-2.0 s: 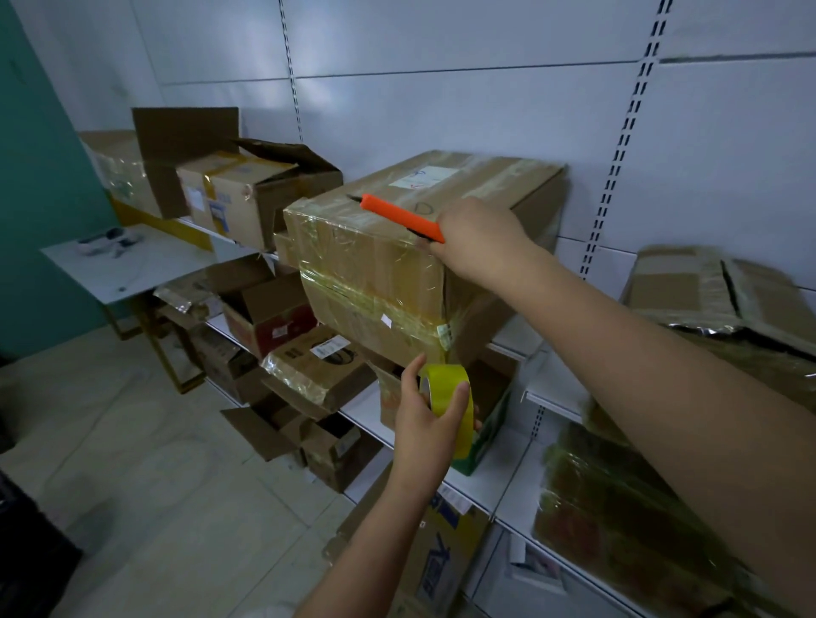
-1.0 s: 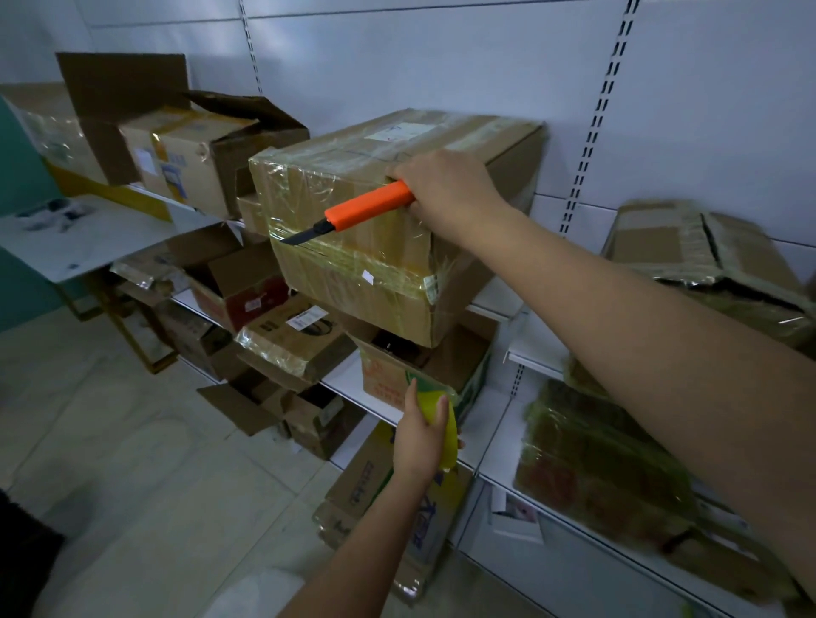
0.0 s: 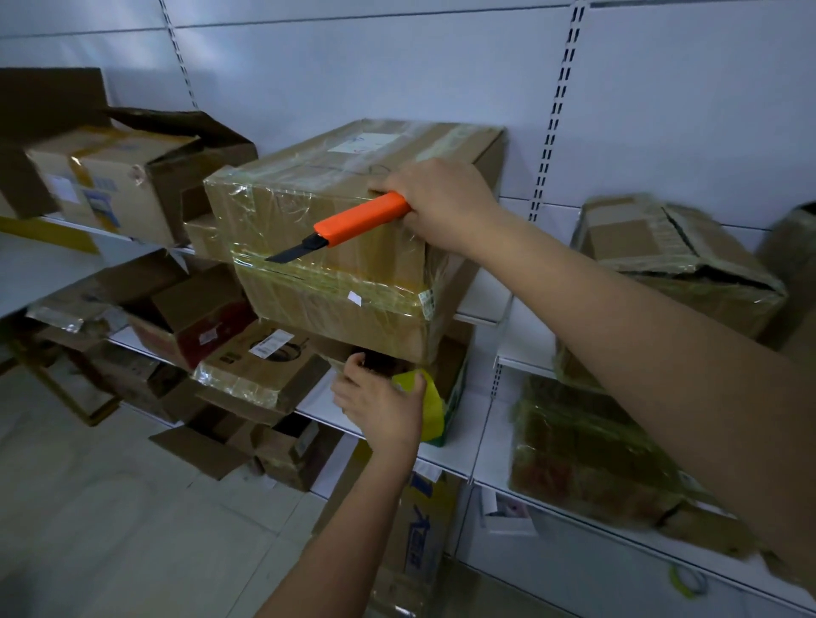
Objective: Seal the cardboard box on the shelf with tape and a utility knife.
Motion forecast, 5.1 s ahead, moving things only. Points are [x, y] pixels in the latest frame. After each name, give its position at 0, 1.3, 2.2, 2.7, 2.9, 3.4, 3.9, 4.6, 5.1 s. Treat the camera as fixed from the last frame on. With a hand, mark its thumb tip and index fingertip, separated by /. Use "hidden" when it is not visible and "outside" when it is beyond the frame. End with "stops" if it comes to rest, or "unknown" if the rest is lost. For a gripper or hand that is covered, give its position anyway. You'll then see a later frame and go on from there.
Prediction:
orange utility knife: [361, 219] [396, 151] [474, 399] [457, 385] [472, 374] [530, 397] [459, 369] [453, 351] [483, 394]
yellow tape roll: [422, 404] [429, 390] [437, 430] [446, 434] [442, 439] [423, 446] [400, 451] [379, 471] [389, 479]
large taped cardboard box: [363, 229] [383, 230] [369, 228] stops
left hand: [422, 377]/[363, 362] [431, 373]/[366, 358] [429, 389]/[427, 392] [422, 389]/[425, 394] [420, 393]/[422, 400] [395, 403]/[395, 409] [374, 404]/[378, 408] [365, 421]/[367, 423] [389, 425]/[392, 426]
right hand: [404, 203]/[370, 187] [402, 169]/[413, 178] [477, 403]/[461, 366] [458, 378]/[449, 356] [476, 368]/[470, 346] [528, 408]/[524, 423] [434, 360]/[422, 371] [440, 328]/[429, 333] [444, 396]/[450, 384]

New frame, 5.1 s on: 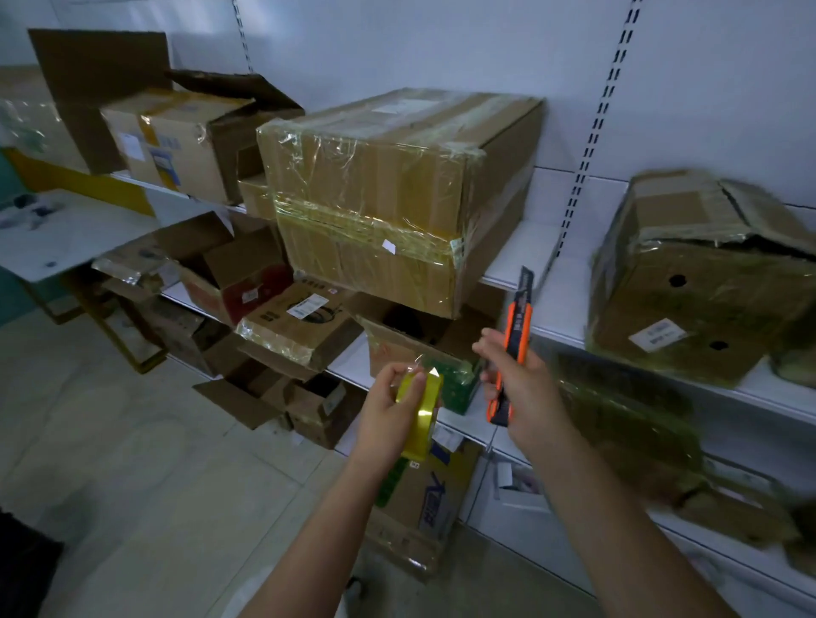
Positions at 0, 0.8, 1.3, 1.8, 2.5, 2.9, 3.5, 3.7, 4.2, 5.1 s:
orange utility knife: [513, 347] [545, 249] [533, 257] [537, 229] [519, 248] [522, 250] [522, 250] [522, 250] [522, 250] [516, 239]
yellow tape roll: [420, 413] [511, 312] [507, 320] stops
left hand: [421, 368]/[423, 370] [509, 288]/[495, 296] [508, 284]/[503, 297] [499, 284]/[479, 295] [390, 280]/[370, 271] [345, 194]/[299, 191] [316, 189]/[268, 188] [317, 194]/[277, 195] [318, 187]/[278, 187] [396, 336]/[383, 337]
right hand: [475, 346]/[481, 336] [518, 269]/[521, 272] [513, 274]/[530, 263] [542, 243]/[541, 241] [512, 262]/[534, 243] [415, 252]/[473, 213] [416, 244]/[483, 204] [413, 245]/[483, 203] [411, 239]/[479, 202] [503, 259]/[519, 235]

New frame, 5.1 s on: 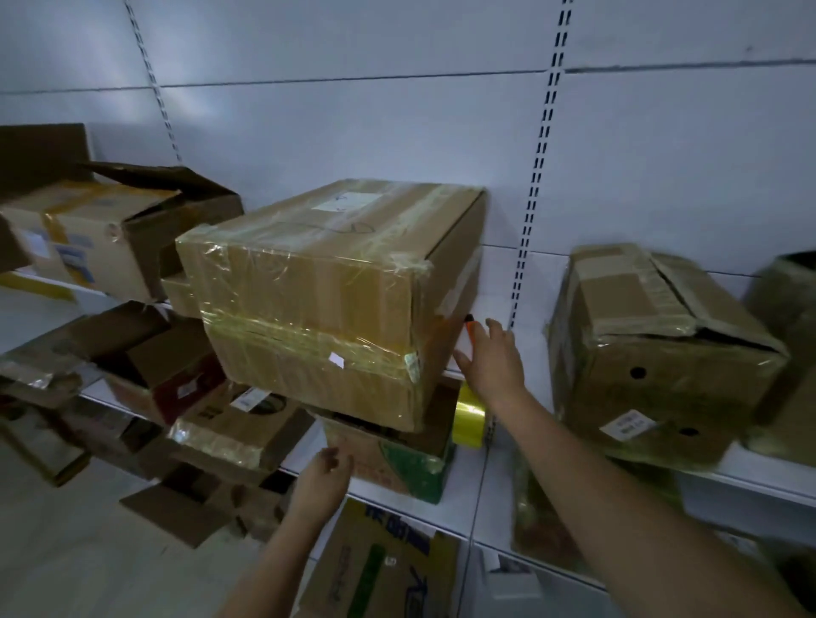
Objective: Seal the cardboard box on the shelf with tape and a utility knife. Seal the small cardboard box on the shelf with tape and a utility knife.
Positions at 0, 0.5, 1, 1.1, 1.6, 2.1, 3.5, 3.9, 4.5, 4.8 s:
orange utility knife: [471, 326] [516, 339] [500, 336] [500, 337] [523, 337] [358, 486] outside [16, 349] [87, 277] [130, 269]
yellow tape roll: [471, 415] [469, 396] [479, 421] [481, 415] [483, 409] [256, 605] outside outside [19, 322] [68, 312]
left hand: [352, 452]/[338, 450] [484, 380]/[457, 374] [484, 370]/[481, 375] [492, 365]/[487, 374] [501, 374]/[498, 373] [290, 524]/[314, 518] outside outside [45, 309]/[58, 314] [102, 299]/[96, 304]
right hand: [460, 350]/[474, 321] [501, 350]/[512, 356] [482, 347]/[500, 347] [483, 347]/[501, 349] [502, 345]/[496, 357] [286, 534]/[316, 482] outside outside [56, 293]/[50, 300] [96, 285]/[101, 296]

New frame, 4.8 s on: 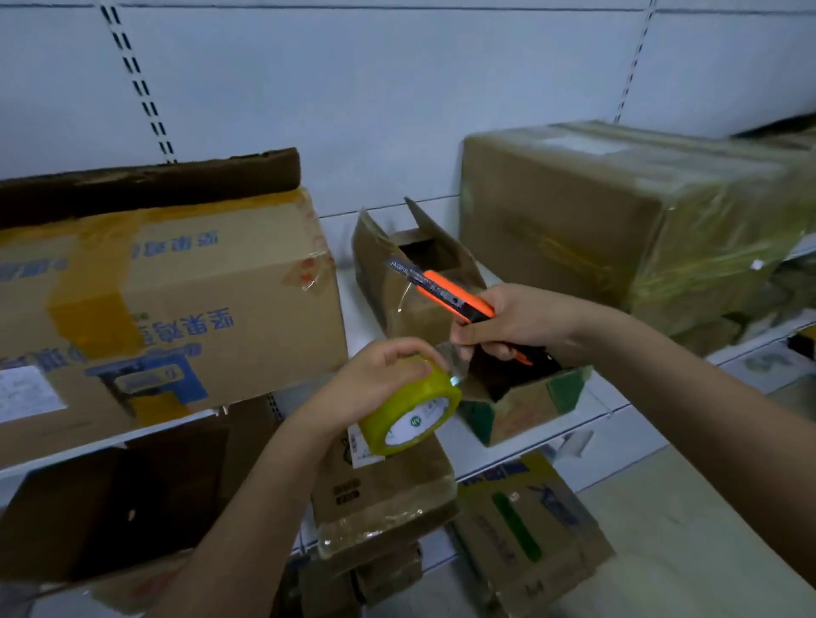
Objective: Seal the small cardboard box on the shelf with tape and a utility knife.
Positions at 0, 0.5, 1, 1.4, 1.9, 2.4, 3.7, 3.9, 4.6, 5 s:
orange utility knife: [456, 298] [472, 253] [523, 124] [490, 104] [447, 103] [461, 114] [486, 191] [497, 198] [529, 224] [521, 225]
yellow tape roll: [411, 408] [458, 365] [545, 239] [513, 220] [448, 222] [466, 224] [425, 230] [435, 225] [440, 232] [424, 230]
small cardboard box: [414, 274] [414, 274] [421, 265] [415, 274] [445, 295] [441, 295] stops
left hand: [431, 363]/[447, 369] [459, 306]/[459, 281] [461, 262]/[411, 236] [488, 277]/[433, 262] [433, 327]/[441, 282] [410, 305]/[415, 268] [406, 227]/[394, 235] [415, 218]/[401, 219] [424, 217]/[422, 221] [411, 217]/[417, 218]
right hand: [450, 338]/[463, 350] [474, 297]/[480, 296] [529, 162]/[541, 162] [504, 142]/[509, 142] [461, 143]/[468, 143] [463, 155]/[464, 155] [473, 213]/[477, 214] [489, 222]/[492, 222] [513, 249]/[517, 245] [506, 250]/[507, 245]

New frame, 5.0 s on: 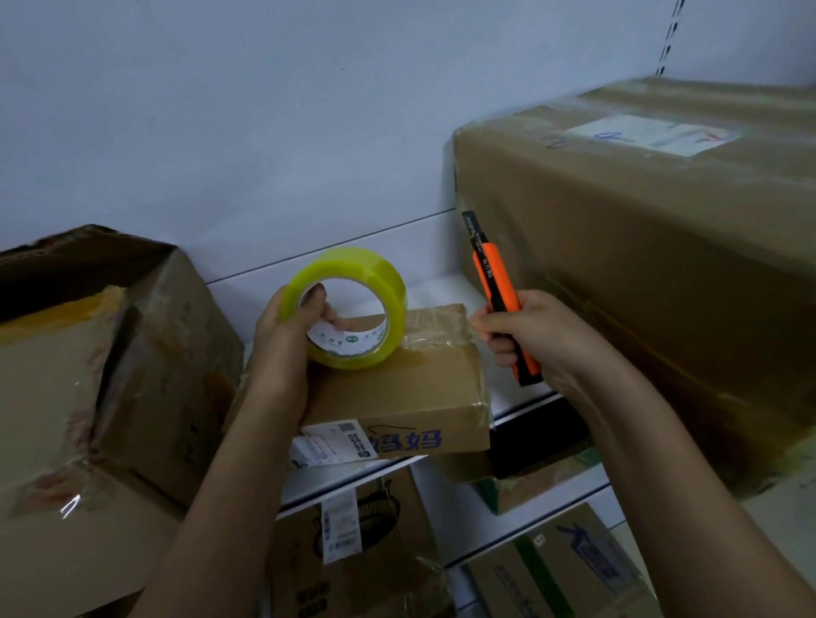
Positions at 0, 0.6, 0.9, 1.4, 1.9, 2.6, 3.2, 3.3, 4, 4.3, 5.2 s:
orange utility knife: [498, 288] [499, 302] [497, 331] [507, 270] [490, 296] [445, 263] [442, 276] [442, 274] [439, 274] [394, 286] [339, 343]
yellow tape roll: [343, 308] [354, 313] [355, 311] [400, 296] [319, 314] [320, 330] [260, 375] [259, 379] [260, 413] [281, 430] [312, 445]
small cardboard box: [380, 392] [380, 392] [380, 392] [408, 379] [399, 378] [411, 369] [414, 367] [415, 365] [411, 367] [404, 354] [397, 332]
left hand: [321, 290]/[329, 293] [340, 317]/[335, 270] [343, 333]/[344, 305] [366, 314]/[368, 302] [284, 310]/[298, 255] [287, 348]/[302, 351] [222, 418]/[192, 391] [222, 423]/[190, 390] [216, 441]/[173, 409] [256, 457]/[216, 440] [332, 465]/[282, 442]
right hand: [477, 327]/[476, 322] [488, 335]/[489, 344] [478, 350]/[500, 317] [504, 297]/[498, 302] [497, 323]/[481, 323] [468, 280]/[474, 273] [468, 290]/[474, 275] [464, 290]/[475, 276] [469, 289]/[474, 275] [423, 291]/[417, 286] [342, 353]/[351, 345]

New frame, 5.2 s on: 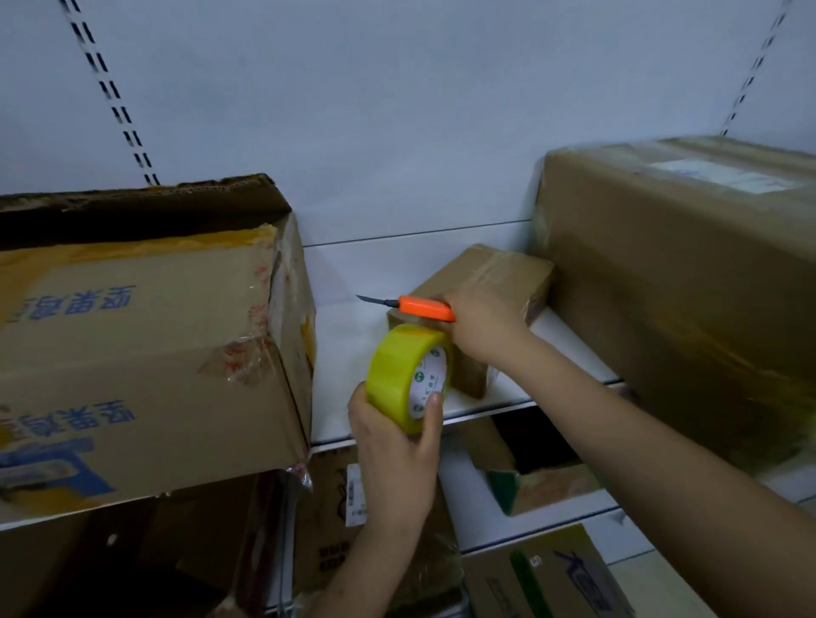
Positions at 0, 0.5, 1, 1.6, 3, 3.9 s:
orange utility knife: [426, 308] [447, 321] [445, 332] [504, 402] [467, 348] [494, 364]
yellow tape roll: [411, 377] [433, 409] [450, 481] [468, 482] [474, 487] [481, 496]
small cardboard box: [478, 306] [458, 312] [445, 338] [455, 341] [455, 341] [462, 357]
left hand: [433, 390]/[379, 375] [460, 358]/[466, 383] [457, 424]/[436, 438] [480, 418]/[446, 404] [480, 424]/[477, 426] [475, 433]/[476, 443]
right hand: [430, 315]/[433, 313] [432, 340]/[443, 325] [428, 345]/[434, 334] [485, 421]/[528, 402] [450, 379]/[478, 348] [482, 386]/[511, 356]

